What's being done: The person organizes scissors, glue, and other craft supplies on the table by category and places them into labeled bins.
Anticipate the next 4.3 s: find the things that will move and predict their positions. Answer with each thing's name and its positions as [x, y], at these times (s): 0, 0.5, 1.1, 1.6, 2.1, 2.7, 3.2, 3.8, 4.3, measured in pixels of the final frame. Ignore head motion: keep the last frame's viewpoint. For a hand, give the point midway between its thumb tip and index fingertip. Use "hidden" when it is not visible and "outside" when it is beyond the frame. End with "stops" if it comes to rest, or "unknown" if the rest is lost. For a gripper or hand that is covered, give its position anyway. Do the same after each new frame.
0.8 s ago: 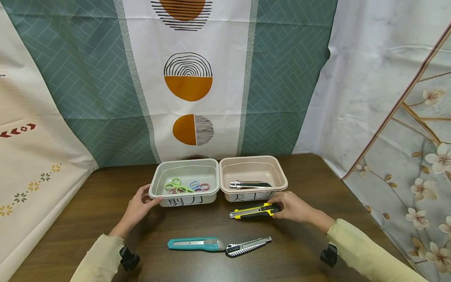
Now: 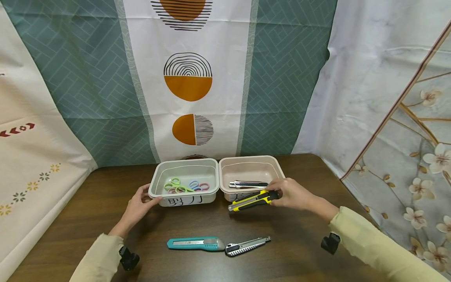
yellow and black utility knife: [255, 201] [255, 194] [258, 185] [260, 174] [258, 173] [252, 174] [251, 177] [253, 180] [253, 180]
right hand: [265, 198] [264, 190] [267, 179] [268, 170] [265, 168] [256, 170] [257, 172] [261, 176] [262, 176]

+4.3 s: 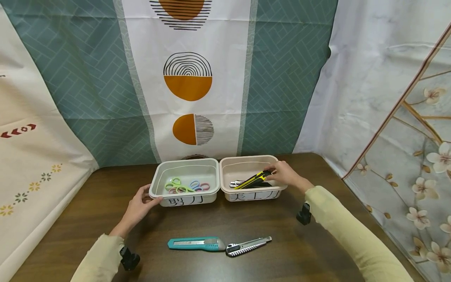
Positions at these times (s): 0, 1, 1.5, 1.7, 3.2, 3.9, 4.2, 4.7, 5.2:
right hand: [262, 175] [263, 174] [262, 177] [260, 181] [244, 231] [244, 247] stops

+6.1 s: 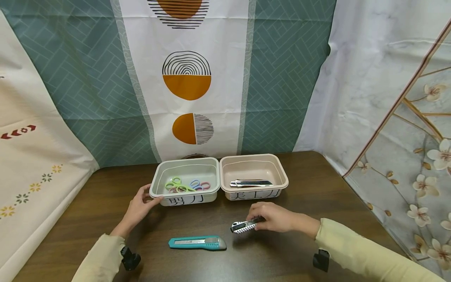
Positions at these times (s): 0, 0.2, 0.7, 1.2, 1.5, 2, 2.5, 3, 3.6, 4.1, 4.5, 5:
silver and black utility knife: [249, 224] [247, 216] [248, 199] [250, 180] [253, 174] [256, 168] [255, 171] [251, 177] [249, 181] stops
right hand: [249, 228] [248, 219] [248, 201] [250, 181] [253, 175] [256, 170] [255, 174] [252, 177] [249, 179] [247, 178] [248, 174] [245, 178]

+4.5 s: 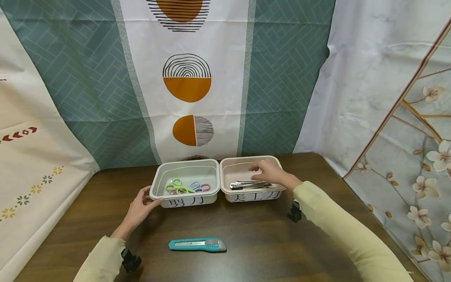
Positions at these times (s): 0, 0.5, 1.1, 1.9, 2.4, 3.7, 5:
teal utility knife: [197, 245] [197, 245] [197, 245] [197, 245] [197, 245] [200, 244] [218, 230]
right hand: [248, 175] [245, 180] [230, 200] [216, 230] [213, 239] [218, 246] [234, 228]

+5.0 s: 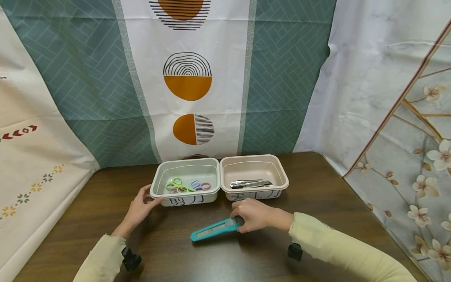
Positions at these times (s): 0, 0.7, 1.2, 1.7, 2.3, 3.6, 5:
teal utility knife: [218, 229] [229, 213] [234, 198] [239, 183] [248, 170] [255, 170] [250, 173]
right hand: [234, 226] [244, 211] [249, 197] [254, 183] [261, 171] [266, 170] [260, 169]

